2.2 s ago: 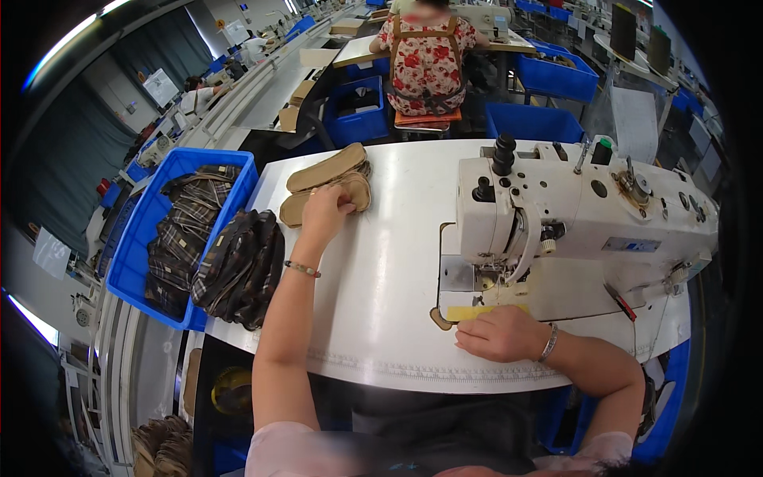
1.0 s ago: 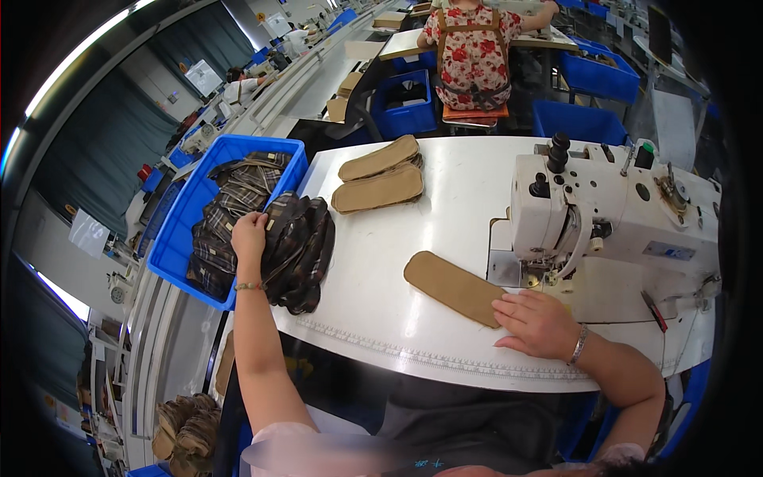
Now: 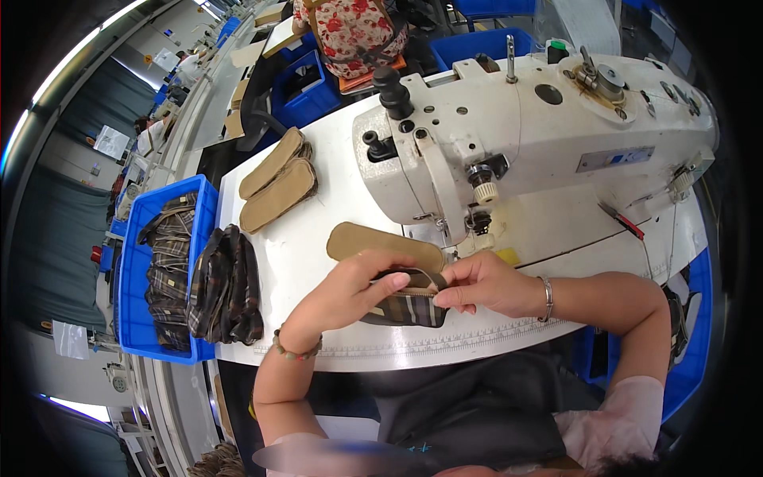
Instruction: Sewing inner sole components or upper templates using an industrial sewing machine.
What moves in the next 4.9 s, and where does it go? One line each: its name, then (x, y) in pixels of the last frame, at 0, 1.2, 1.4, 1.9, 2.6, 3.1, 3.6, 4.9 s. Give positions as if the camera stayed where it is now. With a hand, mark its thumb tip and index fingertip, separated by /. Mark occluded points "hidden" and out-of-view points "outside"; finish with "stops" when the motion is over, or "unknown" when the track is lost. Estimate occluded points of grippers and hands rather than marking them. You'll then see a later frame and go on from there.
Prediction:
tan fabric insole: (385, 247) (385, 247) (385, 247) (385, 247) (390, 253) (400, 256) (387, 264) (385, 261)
dark plaid slipper upper: (399, 304) (395, 310) (396, 317) (386, 338) (373, 286) (380, 288) (383, 291) (392, 293)
left hand: (404, 272)/(408, 264) (423, 283)/(416, 281) (423, 271)/(422, 282) (432, 292)/(422, 305) (425, 266)/(415, 256) (426, 253)/(420, 251) (437, 253)/(431, 254) (443, 251)/(435, 251)
right hand: (436, 300)/(451, 308) (434, 318)/(440, 317) (434, 323)/(446, 328) (435, 337)/(456, 342) (455, 302)/(448, 280) (466, 283)/(462, 274) (462, 297)/(462, 281) (463, 283)/(454, 268)

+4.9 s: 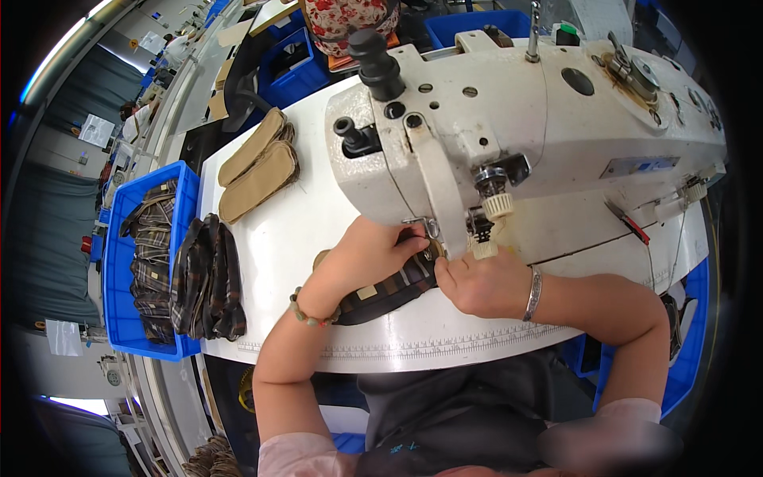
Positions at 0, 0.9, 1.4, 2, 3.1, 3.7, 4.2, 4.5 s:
tan fabric insole: (370, 260) (334, 260) (334, 258) (335, 258) (337, 226) (333, 226) stops
dark plaid slipper upper: (379, 290) (380, 292) (381, 291) (380, 293) (382, 257) (379, 256) (370, 248) (366, 249)
left hand: (435, 246)/(427, 244) (425, 250)/(424, 225) (421, 240)/(418, 222) (433, 239)/(407, 233) (421, 208)/(418, 178) (414, 204)/(416, 170) (415, 256)/(418, 232) (417, 239)/(416, 226)
right hand: (456, 280)/(447, 264) (459, 290)/(450, 272) (456, 287)/(452, 273) (461, 298)/(460, 282) (453, 272)/(455, 270) (458, 266)/(458, 263) (453, 263)/(462, 261) (455, 252)/(471, 248)

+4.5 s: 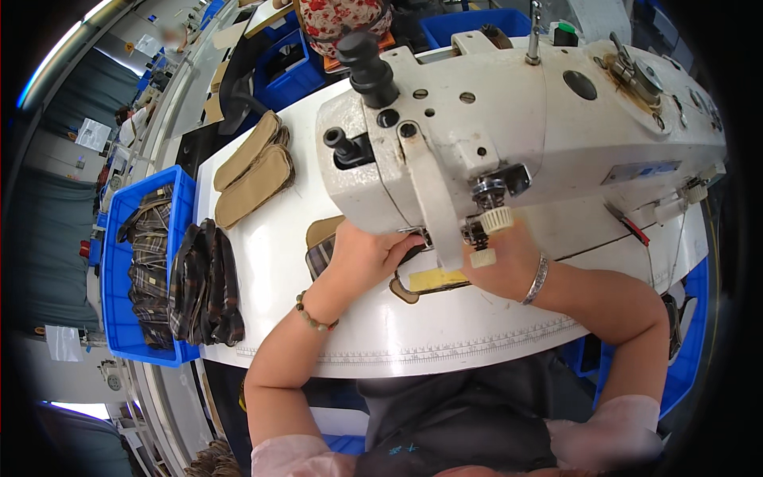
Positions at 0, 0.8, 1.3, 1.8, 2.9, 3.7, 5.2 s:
tan fabric insole: (325, 231) (324, 233) (325, 226) (323, 238) (324, 252) hidden hidden
dark plaid slipper upper: (364, 253) (364, 254) (362, 249) (371, 258) (377, 278) (398, 302) (403, 296)
left hand: (415, 242)/(414, 229) (412, 237)/(417, 225) (415, 238)/(418, 222) (418, 246)/(418, 222) (418, 235)/(419, 212) (415, 236)/(410, 216) (424, 228)/(419, 205)
right hand: (454, 255)/(470, 251) (451, 256)/(470, 255) (451, 257)/(439, 239) (455, 258)/(436, 241) (457, 276)/(439, 257) (456, 284)/(462, 281) (446, 311)/(444, 290)

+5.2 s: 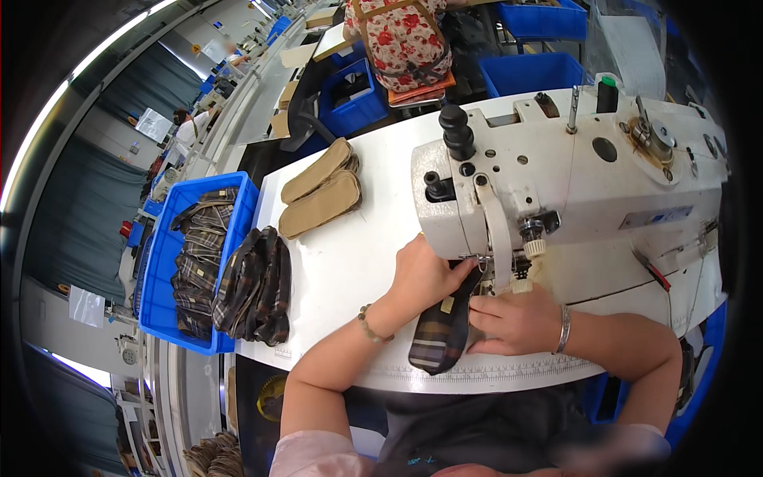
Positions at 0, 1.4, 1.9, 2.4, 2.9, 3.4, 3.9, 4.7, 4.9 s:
tan fabric insole: hidden (461, 363) (469, 352) (481, 313) (483, 312) hidden hidden hidden hidden
dark plaid slipper upper: (445, 320) (454, 329) (460, 325) (455, 301) (458, 301) (458, 291) (463, 282) (463, 276) (469, 275)
left hand: (471, 262)/(470, 240) (452, 302)/(468, 292) (457, 313)/(472, 283) (452, 349)/(473, 319) (458, 346)/(479, 317) (461, 333)/(479, 306) (462, 327)/(478, 298) (463, 322)/(480, 296) (465, 300)/(480, 278)
right hand: (481, 338)/(482, 318) (483, 345)/(487, 330) (486, 337)/(488, 318) (485, 365)/(490, 349) (481, 367)/(487, 355) (481, 358)/(484, 343) (485, 342)/(488, 324) (485, 346)/(489, 331) (487, 322)/(495, 320)

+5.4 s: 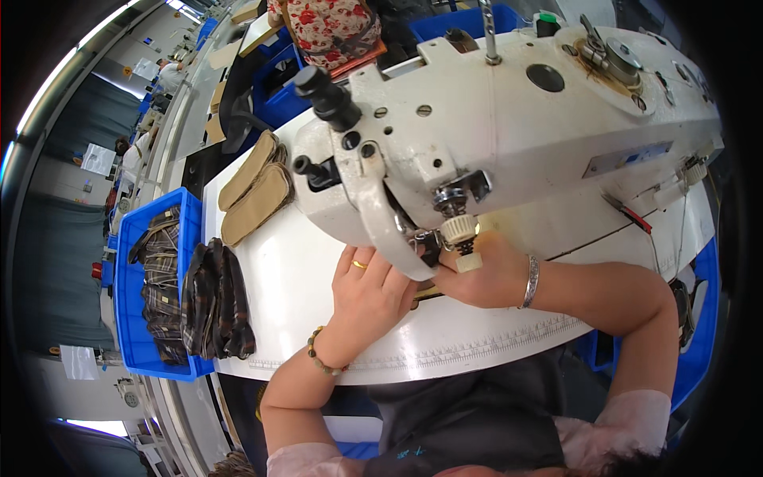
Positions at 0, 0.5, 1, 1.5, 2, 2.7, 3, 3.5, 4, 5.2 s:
dark plaid slipper upper: (426, 248) (428, 247) (428, 246) (431, 252) (429, 258) (423, 275) (424, 276) (429, 253) (410, 255) (417, 257)
left hand: (402, 274)/(412, 247) (425, 265)/(426, 243) (419, 267)/(425, 243) (411, 261)/(420, 241) (415, 270)/(424, 253) (430, 287)/(431, 258) (428, 288)/(429, 262) (428, 291)/(433, 270) (425, 276)/(427, 257) (425, 262)/(425, 244)
right hand: (446, 277)/(452, 274) (451, 253)/(456, 252) (446, 254)/(446, 244) (456, 262)/(450, 257) (455, 259)/(451, 254) (452, 278)/(460, 276) (458, 283)/(466, 282) (462, 311)/(453, 293) (456, 298)/(448, 279) (452, 266)/(437, 253)

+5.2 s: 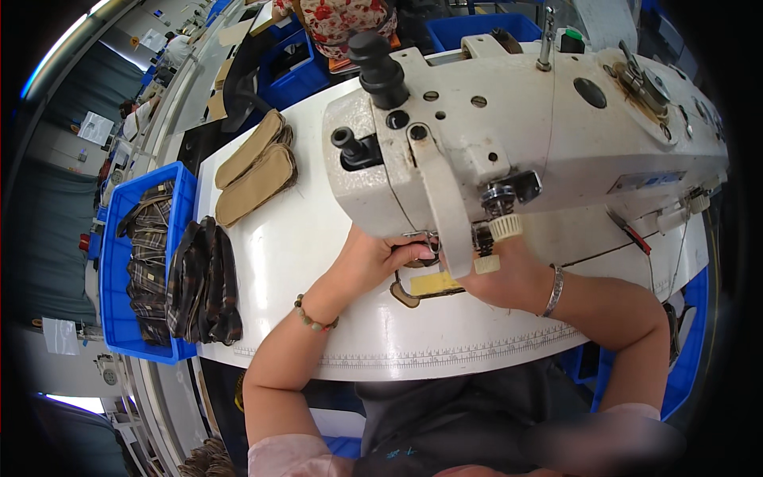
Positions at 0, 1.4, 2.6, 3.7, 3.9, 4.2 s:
dark plaid slipper upper: (418, 253) (433, 245) (424, 243) (392, 232) (381, 234) (371, 237)
left hand: (427, 258)/(428, 240) (418, 251)/(419, 245) (397, 235)/(395, 229) (404, 235)/(397, 229) (405, 233)/(401, 222) (402, 235)/(395, 229)
right hand: (454, 265)/(439, 251) (462, 291)/(464, 288) (463, 288)/(469, 286) (454, 282)/(454, 276) stops

